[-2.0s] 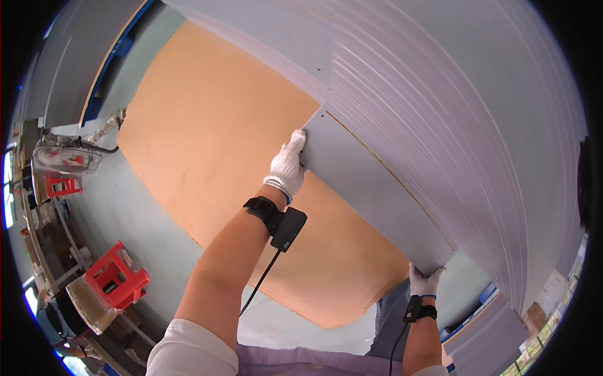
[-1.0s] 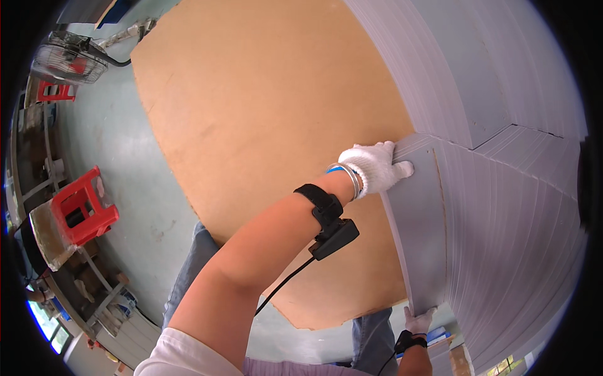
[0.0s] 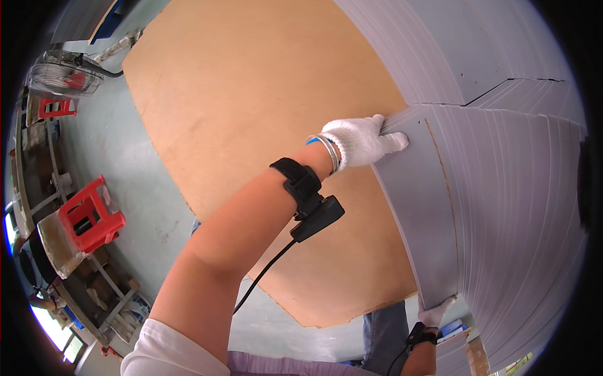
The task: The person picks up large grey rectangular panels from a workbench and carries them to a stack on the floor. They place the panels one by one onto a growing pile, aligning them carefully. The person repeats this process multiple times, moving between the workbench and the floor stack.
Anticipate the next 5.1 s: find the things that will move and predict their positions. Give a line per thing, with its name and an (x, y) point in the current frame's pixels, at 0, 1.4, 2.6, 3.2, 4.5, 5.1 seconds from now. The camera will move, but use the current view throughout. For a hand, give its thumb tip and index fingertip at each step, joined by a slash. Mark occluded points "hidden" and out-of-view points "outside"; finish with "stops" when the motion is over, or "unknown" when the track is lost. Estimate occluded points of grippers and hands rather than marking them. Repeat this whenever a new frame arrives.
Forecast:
left hand: (405, 141)/(378, 134) (405, 136)/(377, 132) (403, 166)/(393, 172) (289, 168)/(302, 171) (148, 359)/(161, 362) outside
right hand: (458, 299)/(447, 287) (454, 297)/(442, 284) (442, 299)/(432, 279) (442, 317)/(420, 304) outside outside

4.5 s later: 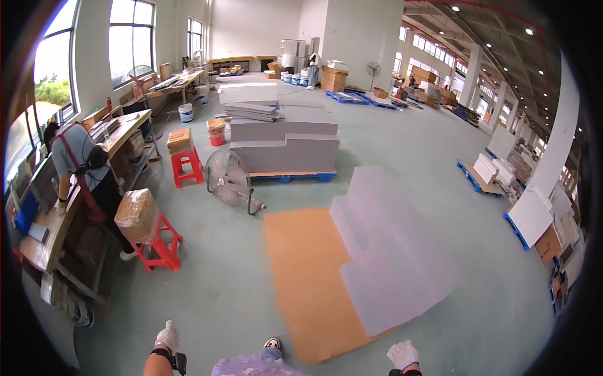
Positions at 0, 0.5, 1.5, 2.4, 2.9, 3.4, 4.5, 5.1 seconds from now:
long grey grooved panels: (38, 232) (38, 232) (38, 232) (38, 232) (38, 232) (37, 232) (31, 256) (47, 287)
left hand: (170, 319)/(177, 330) outside unknown
right hand: (409, 341)/(399, 345) (355, 362)/(351, 369) (141, 285)/(143, 292) (63, 254)/(63, 254) (55, 228)/(58, 231) (49, 233)/(57, 233) (39, 252)/(39, 256) (62, 268)/(64, 272)

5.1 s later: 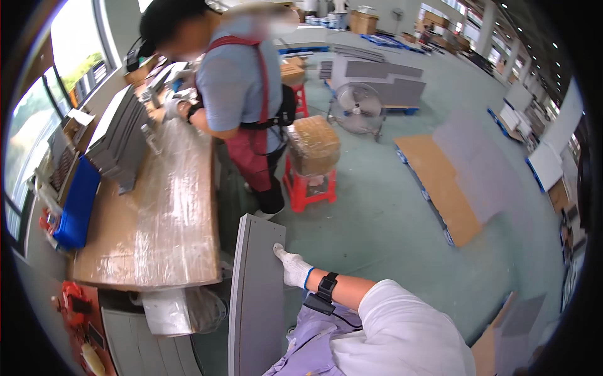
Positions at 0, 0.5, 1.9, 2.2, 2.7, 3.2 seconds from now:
long grey grooved panels: (258, 305) (414, 269) (501, 193) (504, 181) (506, 172) (497, 176)
left hand: outside (359, 310)/(353, 296) (477, 171)/(473, 172) (480, 158)/(476, 161) (482, 148)/(480, 151) (480, 159)/(478, 160)
right hand: (275, 246)/(269, 254) (437, 256)/(428, 256) (510, 225)/(504, 224) (513, 208)/(508, 209) (513, 196)/(510, 197) (505, 196)/(502, 196)

